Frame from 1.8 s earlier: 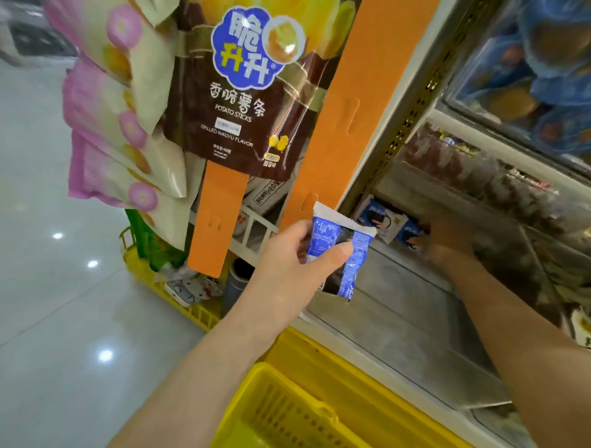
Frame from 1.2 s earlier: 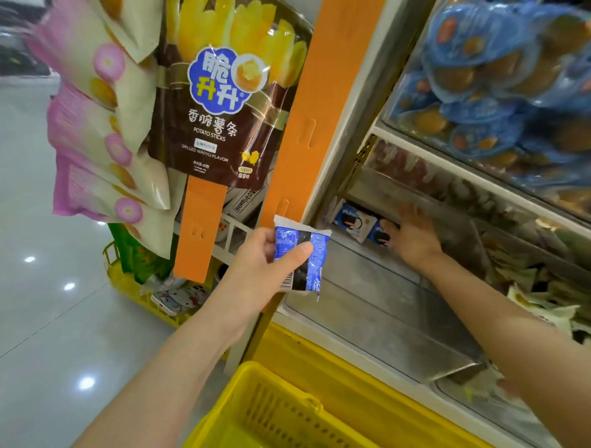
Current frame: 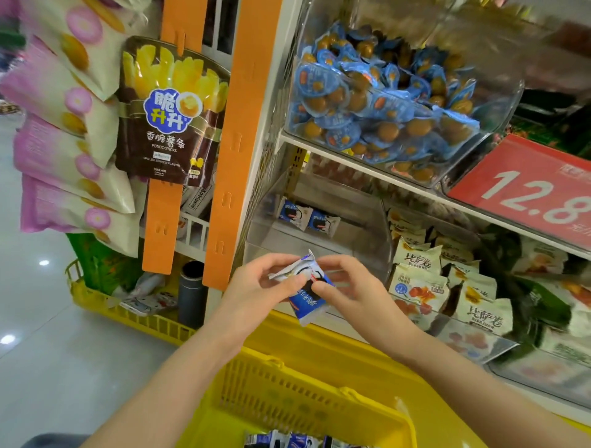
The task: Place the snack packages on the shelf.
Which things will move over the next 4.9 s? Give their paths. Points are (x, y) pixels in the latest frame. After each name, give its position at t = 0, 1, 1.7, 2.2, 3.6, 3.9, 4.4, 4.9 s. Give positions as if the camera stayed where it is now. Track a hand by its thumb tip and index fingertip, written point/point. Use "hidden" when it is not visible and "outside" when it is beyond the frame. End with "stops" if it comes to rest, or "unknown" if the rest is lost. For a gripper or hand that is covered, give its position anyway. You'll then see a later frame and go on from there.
blue and white cookie packet: (306, 285) (327, 268) (342, 232) (340, 233) (345, 236) stops
left hand: (303, 275)/(303, 255) (318, 259)/(322, 235) (285, 253)/(284, 258) (282, 250)/(285, 258) outside outside outside outside
right hand: (310, 279)/(310, 260) (323, 277)/(323, 263) (342, 233)/(350, 223) (341, 229)/(350, 225) outside outside outside outside

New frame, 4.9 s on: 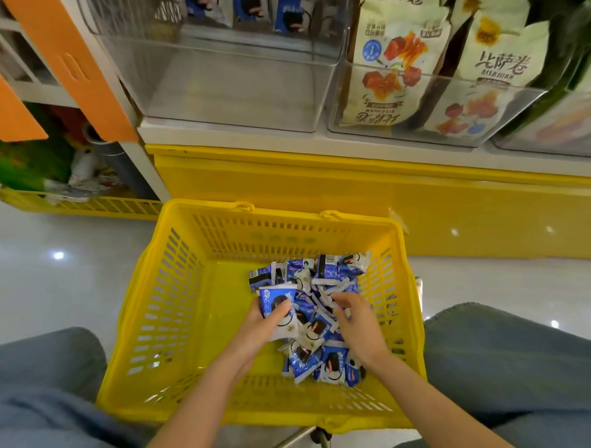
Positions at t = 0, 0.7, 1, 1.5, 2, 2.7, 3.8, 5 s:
blue and white cookie packet: hidden (336, 312) (312, 266) (225, 57) outside outside stops
blue and white cookie packet: (279, 309) (278, 294) (271, 265) (126, 119) (32, 62) (53, 61) (142, 76) (246, 4)
blue and white cookie packet: (272, 288) (255, 270) (246, 260) (64, 105) outside hidden (61, 82) (94, 23)
left hand: (293, 299)/(283, 290) (290, 288)/(275, 282) (283, 257)/(266, 247) (135, 98)/(109, 87) (42, 41)/(25, 39) (61, 37)/(52, 36) (101, 42)/(105, 62) (112, 22)/outside
right hand: (335, 305)/(332, 292) (329, 322)/(337, 299) (307, 268)/(314, 255) (223, 65)/(227, 50) outside outside (130, 73)/(129, 60) (245, 6)/outside

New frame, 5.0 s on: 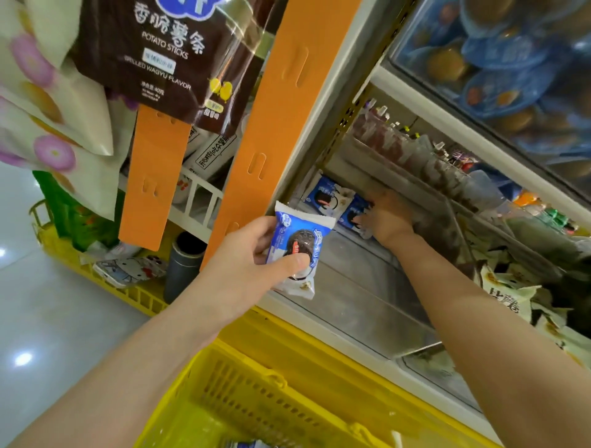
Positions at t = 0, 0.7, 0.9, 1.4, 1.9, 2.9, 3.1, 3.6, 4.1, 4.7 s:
blue and white cookie packet: (298, 250) (335, 320) (349, 307) (402, 224) (386, 235) stops
left hand: (309, 251)/(302, 215) (324, 290)/(337, 302) (345, 298)/(353, 292) (341, 264)/(337, 265) (327, 261)/(325, 267) (342, 352)/(353, 335) outside/(314, 439) outside outside outside
right hand: (355, 215)/(366, 198) (336, 320)/(330, 303) (355, 324)/(361, 298) (400, 224)/(406, 214) (387, 238)/(391, 222) (412, 414)/(406, 377) outside outside outside outside

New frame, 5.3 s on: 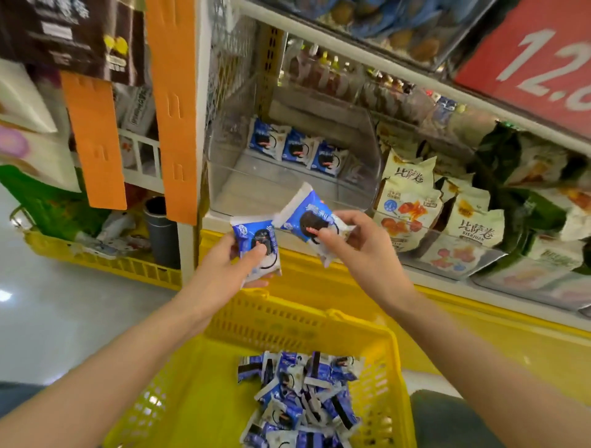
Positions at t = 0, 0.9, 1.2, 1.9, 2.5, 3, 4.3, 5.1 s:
blue and white cookie packet: (312, 220) (266, 143) stops
blue and white cookie packet: (256, 245) (211, 175) (217, 179) (277, 201) (314, 159) (304, 157) (299, 155) (299, 155)
left hand: (265, 243)/(265, 230) (216, 172)/(211, 157) (220, 173)/(218, 160) (274, 226)/(266, 195) (276, 164)/(282, 141) (264, 168)/(263, 185) (286, 263)/(295, 256) (291, 416)/(292, 388)
right hand: (319, 230)/(322, 218) (266, 145)/(275, 136) (264, 126)/(271, 122) (277, 203)/(282, 191) (318, 161)/(318, 150) (306, 154)/(308, 142) (334, 300)/(330, 298) (324, 411)/(341, 386)

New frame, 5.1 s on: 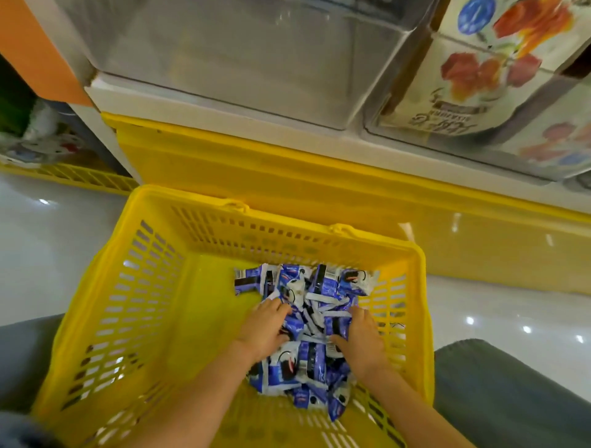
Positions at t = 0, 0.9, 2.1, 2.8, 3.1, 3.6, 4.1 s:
blue and white cookie packet: (337, 325) (318, 301) (191, 7) outside outside outside outside
blue and white cookie packet: (292, 323) (296, 334) outside outside outside outside (124, 125)
left hand: (292, 332)/(294, 304) (304, 293)/(324, 297) outside outside outside outside (126, 5)/(134, 29)
right hand: (328, 329)/(349, 302) (329, 334)/(333, 327) outside outside outside outside outside/(108, 8)

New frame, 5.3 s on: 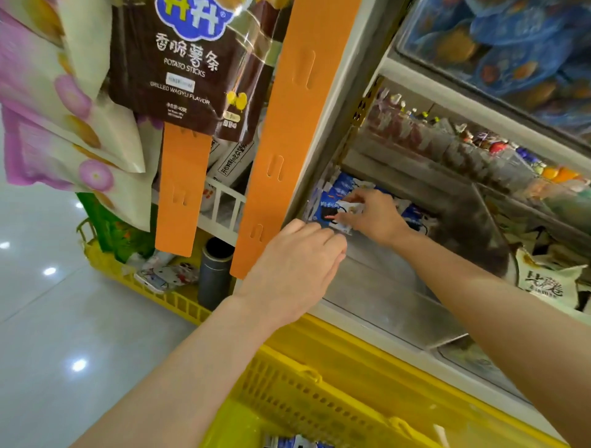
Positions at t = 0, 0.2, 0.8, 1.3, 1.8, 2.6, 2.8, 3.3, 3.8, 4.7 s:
blue and white cookie packet: hidden hidden hidden hidden outside outside outside outside outside (425, 230)
blue and white cookie packet: hidden hidden hidden hidden outside outside outside outside outside (343, 242)
left hand: (342, 249)/(340, 254) (347, 248)/(344, 252) (353, 273)/(361, 248) (355, 427)/(358, 408) outside outside outside outside outside/(399, 442) (352, 240)/(342, 219)
right hand: (335, 213)/(344, 197) (336, 219)/(345, 201) (418, 321)/(407, 282) outside outside outside outside outside/(410, 444) outside/(393, 442) (429, 230)/(438, 219)

